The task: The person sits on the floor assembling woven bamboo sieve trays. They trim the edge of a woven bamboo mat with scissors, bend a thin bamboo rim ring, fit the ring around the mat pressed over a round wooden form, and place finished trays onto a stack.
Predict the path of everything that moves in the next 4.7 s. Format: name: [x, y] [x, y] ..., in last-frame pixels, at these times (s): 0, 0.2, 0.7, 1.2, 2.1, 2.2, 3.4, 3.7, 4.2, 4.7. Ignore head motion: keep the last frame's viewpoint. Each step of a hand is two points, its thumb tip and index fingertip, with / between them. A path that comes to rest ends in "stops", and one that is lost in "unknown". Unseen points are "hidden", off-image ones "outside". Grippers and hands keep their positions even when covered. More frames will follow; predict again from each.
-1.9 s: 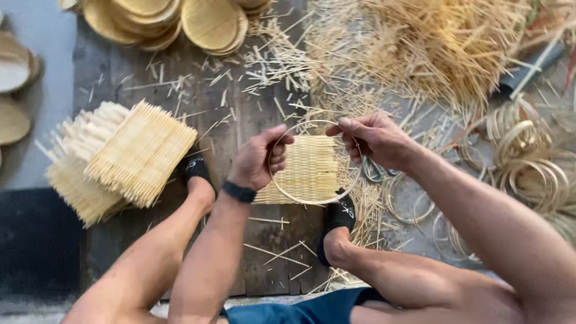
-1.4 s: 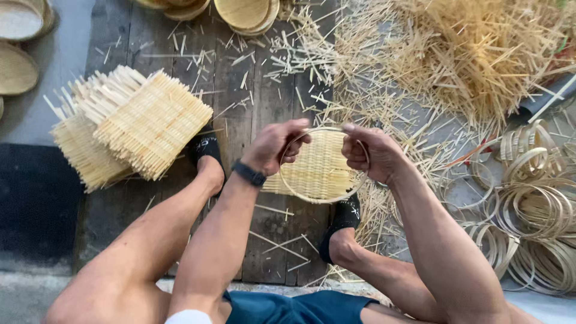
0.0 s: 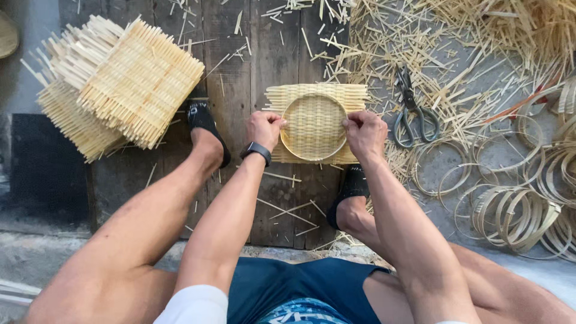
thin bamboo rim ring: [313, 127] [314, 126] [321, 117] [323, 114] [312, 140] [311, 138] [320, 117] [320, 121] [320, 121] [323, 127]
woven bamboo mat: [315, 124] [315, 124] [315, 124] [326, 108] [312, 140] [311, 140] [327, 115] [323, 120] [325, 119] [327, 125]
round dark wooden form: hidden hidden hidden hidden hidden hidden [321, 116] [321, 121] [322, 123] [324, 128]
large metal scissors: [411, 110] [411, 110] [411, 110] [411, 110] [411, 110] [411, 110] [409, 122] [401, 123] [372, 143] [357, 130]
left hand: [286, 120]/[281, 118] [285, 117]/[281, 113] [291, 107]/[287, 103] [308, 84]/[306, 78] [309, 99]/[306, 102] [312, 100]/[308, 101] [336, 140]/[323, 100] [328, 150]/[324, 102] [332, 144]/[316, 105] [328, 148]/[318, 110]
right hand: [345, 121]/[350, 116] [346, 119]/[351, 114] [348, 109]/[353, 106] [317, 141]/[323, 95] [314, 99]/[309, 99] [322, 98]/[319, 94] [398, 136]/[403, 138] [373, 144]/[376, 148] [362, 158]/[386, 156] [369, 145]/[383, 138]

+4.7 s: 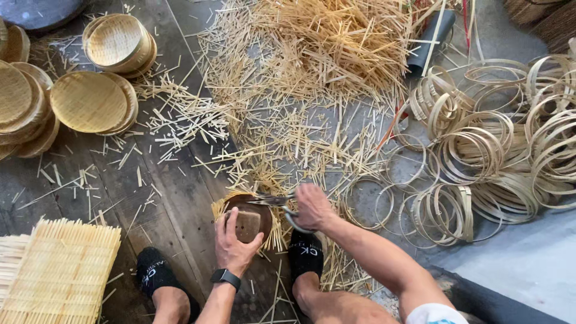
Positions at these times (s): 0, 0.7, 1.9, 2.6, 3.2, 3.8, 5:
thin bamboo rim ring: [246, 220] [243, 222] [242, 223] [238, 218] [233, 218] [233, 219] [239, 225]
woven bamboo mat: [248, 217] [244, 217] [239, 219] [235, 216] [230, 216] [233, 216] [239, 225]
large metal scissors: [279, 203] [276, 198] [280, 194] [280, 191] [284, 185] [279, 191] [282, 192]
left hand: [259, 235]/[234, 208] [262, 226]/[232, 207] [247, 238]/[239, 205] [259, 229]/[227, 203] [255, 233]/[231, 202] [256, 226]/[221, 207] [243, 243]/[242, 213]
right hand: [298, 209]/[306, 197] [291, 203]/[301, 190] [294, 202]/[301, 182] [292, 189]/[302, 183] [297, 186]/[305, 182] [292, 195]/[299, 180] [301, 194]/[302, 190]

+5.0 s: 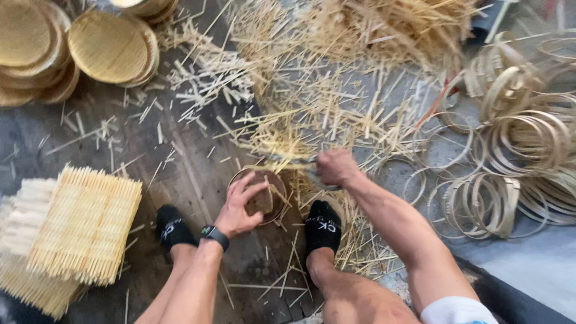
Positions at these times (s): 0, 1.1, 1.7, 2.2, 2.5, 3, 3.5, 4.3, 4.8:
thin bamboo rim ring: [257, 194] [269, 197] [267, 193] [254, 185] [259, 177] [95, 83] [43, 48] stops
woven bamboo mat: [257, 193] [269, 197] [267, 193] [254, 185] [259, 177] [95, 83] [43, 48] stops
round dark wooden form: [258, 195] [270, 198] [265, 192] [269, 188] [278, 182] [300, 177] [266, 185] [255, 186] hidden
large metal scissors: [304, 164] [326, 138] stops
woven bamboo mat: [85, 225] [85, 225] [85, 225] [85, 225] [85, 225] [85, 225] [85, 225] [39, 204] [249, 190]
left hand: [260, 212]/[262, 182] [244, 193]/[241, 189] [256, 210]/[260, 206] [253, 209]/[246, 194] [249, 178]/[249, 170] [138, 139]/[147, 139] [244, 178]/[243, 175] [77, 207]/[68, 196] [251, 216]/[231, 198]
right hand: [325, 167]/[326, 163] [290, 194]/[292, 195] [284, 200]/[283, 200] [285, 191]/[284, 182] [285, 187]/[279, 187] [315, 176]/[300, 176] [284, 171]/[281, 175] [293, 173]/[287, 179] [281, 183]/[281, 177]

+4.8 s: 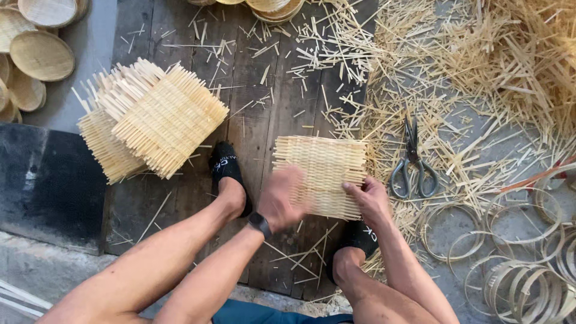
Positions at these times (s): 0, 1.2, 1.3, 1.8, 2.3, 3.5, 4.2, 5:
thin bamboo rim ring: hidden [495, 207] [457, 216] [366, 279] [342, 166] [312, 161] [321, 175] [322, 176]
left hand: [306, 199]/[298, 175] [295, 157]/[288, 138] [346, 178]/[344, 158] [345, 155]/[346, 212] [306, 141]/[323, 147] [266, 121]/[267, 140] [295, 165]/[291, 160] [294, 167]/[290, 164]
right hand: [345, 185]/[346, 179] [470, 217]/[473, 216] [472, 210]/[476, 203] [364, 222]/[354, 214] [359, 154]/[360, 147] [373, 157]/[350, 182] [353, 170]/[358, 165] [353, 171]/[359, 168]

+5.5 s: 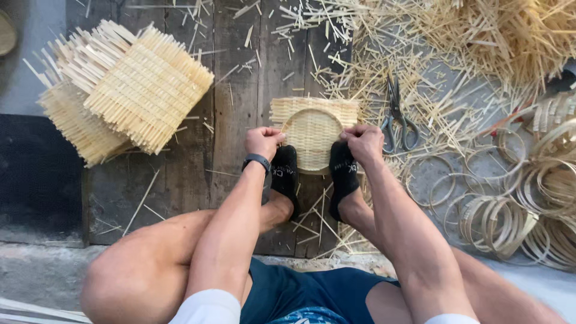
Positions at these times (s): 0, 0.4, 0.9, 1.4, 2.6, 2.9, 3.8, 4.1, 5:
round dark wooden form: hidden hidden hidden hidden hidden [303, 136] [314, 134] [319, 133] [318, 138]
large metal scissors: [397, 117] [397, 117] [397, 117] [397, 117] [397, 117] [397, 117] [396, 145] [360, 144] [353, 133]
woven bamboo mat: [314, 134] [318, 134] [325, 133] [311, 136] [329, 136] [313, 135] [323, 132] [324, 128] [321, 138]
left hand: [285, 132]/[280, 131] [315, 113]/[314, 109] [314, 112]/[319, 108] [316, 97]/[311, 102] [319, 125]/[304, 111] [301, 168]/[306, 159] [306, 152]/[335, 134] [331, 154]/[316, 116] [312, 158]/[328, 124]
right hand: [343, 134]/[347, 129] [302, 179]/[297, 137] [307, 154]/[306, 129] [317, 99]/[312, 105] [415, 254]/[410, 250] [375, 216]/[373, 216] [381, 162]/[389, 161] [360, 161]/[378, 150] [364, 144]/[379, 136]

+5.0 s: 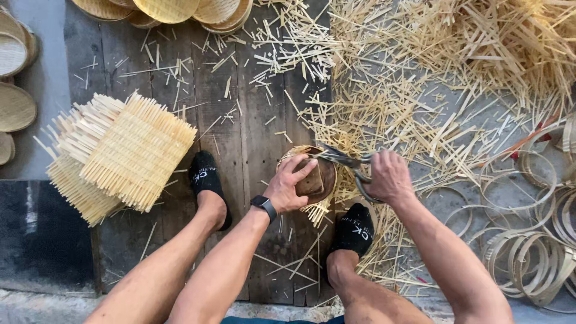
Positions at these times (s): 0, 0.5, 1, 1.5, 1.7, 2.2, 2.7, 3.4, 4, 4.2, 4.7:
large metal scissors: [349, 164] [347, 161] [350, 161] [351, 166] [358, 166] [351, 168] [364, 173] [363, 188] [391, 205] [388, 211] [404, 222]
left hand: [304, 197]/[317, 161] [318, 189]/[302, 155] [314, 196]/[312, 160] [292, 197]/[317, 166] [323, 191]/[290, 155] [318, 199]/[305, 156] [318, 202]/[307, 159] [323, 200]/[304, 160] [357, 171]/[345, 161] [356, 158]/[368, 158] [392, 201]/[398, 193]
right hand: [363, 174]/[379, 164] [362, 175]/[380, 166] [365, 171]/[379, 159] [371, 173]/[378, 162] [366, 173]/[381, 160] [359, 179]/[375, 164] [365, 183]/[377, 171] [366, 200]/[385, 196] [405, 234]/[361, 226] [400, 245]/[356, 237] [420, 261]/[376, 255]

